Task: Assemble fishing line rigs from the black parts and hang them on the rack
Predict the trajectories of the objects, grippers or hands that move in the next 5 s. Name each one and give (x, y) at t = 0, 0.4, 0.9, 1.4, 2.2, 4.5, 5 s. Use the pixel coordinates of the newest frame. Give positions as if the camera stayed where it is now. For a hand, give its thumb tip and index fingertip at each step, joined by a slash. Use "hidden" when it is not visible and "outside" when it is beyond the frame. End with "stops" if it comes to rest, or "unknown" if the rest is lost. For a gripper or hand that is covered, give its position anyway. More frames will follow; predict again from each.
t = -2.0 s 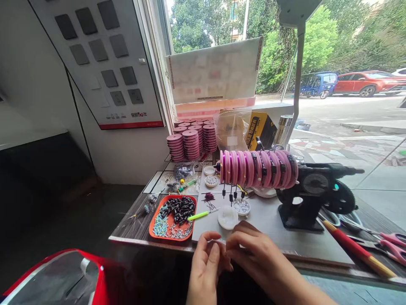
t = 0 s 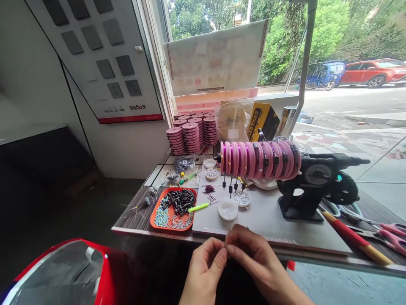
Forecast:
small metal swivel on fishing line: (225, 246) (224, 250) (222, 249) (218, 257) (224, 259) (259, 256) (258, 241)
left hand: (230, 248)/(231, 256) (229, 255)/(228, 262) (223, 252)/(222, 253) (222, 261)/(221, 264) (229, 266)/(234, 273) (263, 256)/(264, 262) (258, 241)/(267, 249)
right hand: (225, 243)/(230, 254) (225, 248)/(227, 256) (225, 245)/(221, 250) (219, 254)/(219, 261) (224, 254)/(224, 261) unknown

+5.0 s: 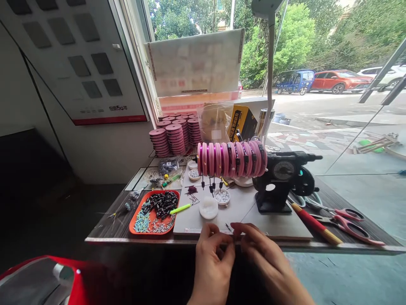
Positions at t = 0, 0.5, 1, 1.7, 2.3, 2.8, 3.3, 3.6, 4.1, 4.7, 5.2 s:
small metal swivel on fishing line: (233, 239) (237, 243) (241, 248) (242, 246) (243, 244) (253, 249) (249, 248) (247, 247) (243, 246) (256, 256) (246, 250)
left hand: (233, 240)/(241, 246) (233, 248)/(248, 246) (242, 247)/(243, 258) (221, 232)/(226, 241) (246, 248)/(244, 253) (256, 255)/(252, 257) (244, 245)/(245, 258) (225, 238)/(236, 242) (240, 245)/(244, 255) (256, 254)/(253, 260) (228, 243)/(237, 240)
right hand: (241, 241)/(230, 229) (243, 245)/(239, 234) (245, 248)/(241, 245) (227, 231)/(225, 229) (265, 240)/(255, 245) (266, 266)/(259, 272) (241, 268)/(251, 289) (219, 222)/(218, 228) (242, 226)/(235, 228) (258, 266)/(262, 283) (210, 224)/(214, 228)

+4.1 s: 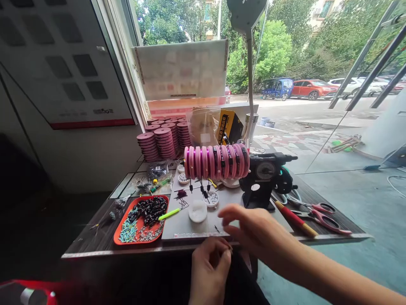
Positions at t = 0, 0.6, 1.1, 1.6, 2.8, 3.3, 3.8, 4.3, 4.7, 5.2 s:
small metal swivel on fishing line: (230, 249) (242, 258) (233, 252) (224, 247) hidden (219, 244) stops
left hand: (227, 248)/(231, 258) (242, 256)/(239, 262) (215, 247)/(223, 244) (224, 251)/(219, 250) (210, 244)/(220, 242) (218, 242)/(216, 244) (210, 245)/(221, 247) (218, 244)/(215, 248) (208, 246)/(219, 246) (217, 245)/(216, 247)
right hand: (228, 229)/(222, 231) (244, 268)/(249, 284) (197, 229)/(200, 233) (235, 271)/(230, 276) (201, 237)/(205, 246) (230, 262)/(221, 266) (183, 222)/(193, 232) (223, 273)/(220, 281) (186, 225)/(192, 231) (219, 273)/(219, 281)

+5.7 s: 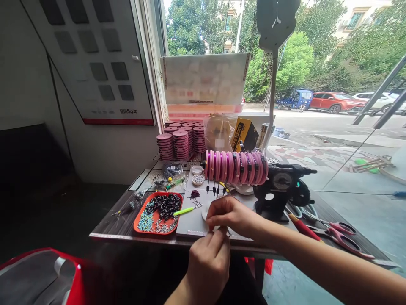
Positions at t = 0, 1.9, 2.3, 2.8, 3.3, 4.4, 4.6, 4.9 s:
small metal swivel on fishing line: hidden hidden (252, 257) (250, 257) (255, 258) (253, 256) (255, 256) (262, 262)
left hand: (225, 243)/(234, 243) (236, 250)/(240, 255) (253, 258)/(247, 257) (251, 257)/(246, 262) (256, 256)/(253, 265) (253, 255)/(251, 263) (258, 256)/(254, 265) (265, 267)/(261, 265)
right hand: (206, 219)/(213, 225) (229, 230)/(228, 234) (254, 266)/(248, 272) unknown

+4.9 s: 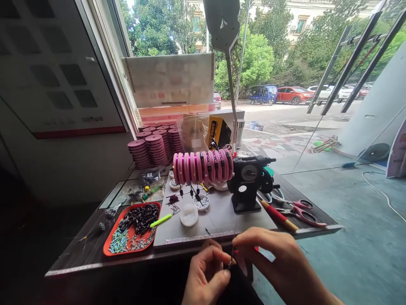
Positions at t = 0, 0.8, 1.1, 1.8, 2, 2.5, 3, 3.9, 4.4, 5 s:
small metal swivel on fishing line: (230, 264) (232, 260) (230, 260) (229, 260) (229, 261) (229, 261) (229, 261) (227, 259) (228, 259) (224, 248)
left hand: (232, 269)/(231, 266) (233, 262)/(231, 267) (233, 258)/(232, 267) (231, 259)/(229, 266) (230, 259)/(229, 265) (229, 274)/(228, 266) (223, 279)/(227, 267) (230, 260)/(227, 262) (232, 259)/(227, 262) (229, 243)/(228, 257)
right hand: (235, 247)/(233, 258) (238, 247)/(246, 265) (234, 254)/(232, 258) (231, 251)/(238, 263) (230, 249)/(237, 260) (229, 250)/(235, 261) (226, 252)/(230, 262) (231, 274)/(230, 277) (244, 220)/(245, 234) (240, 222)/(241, 237)

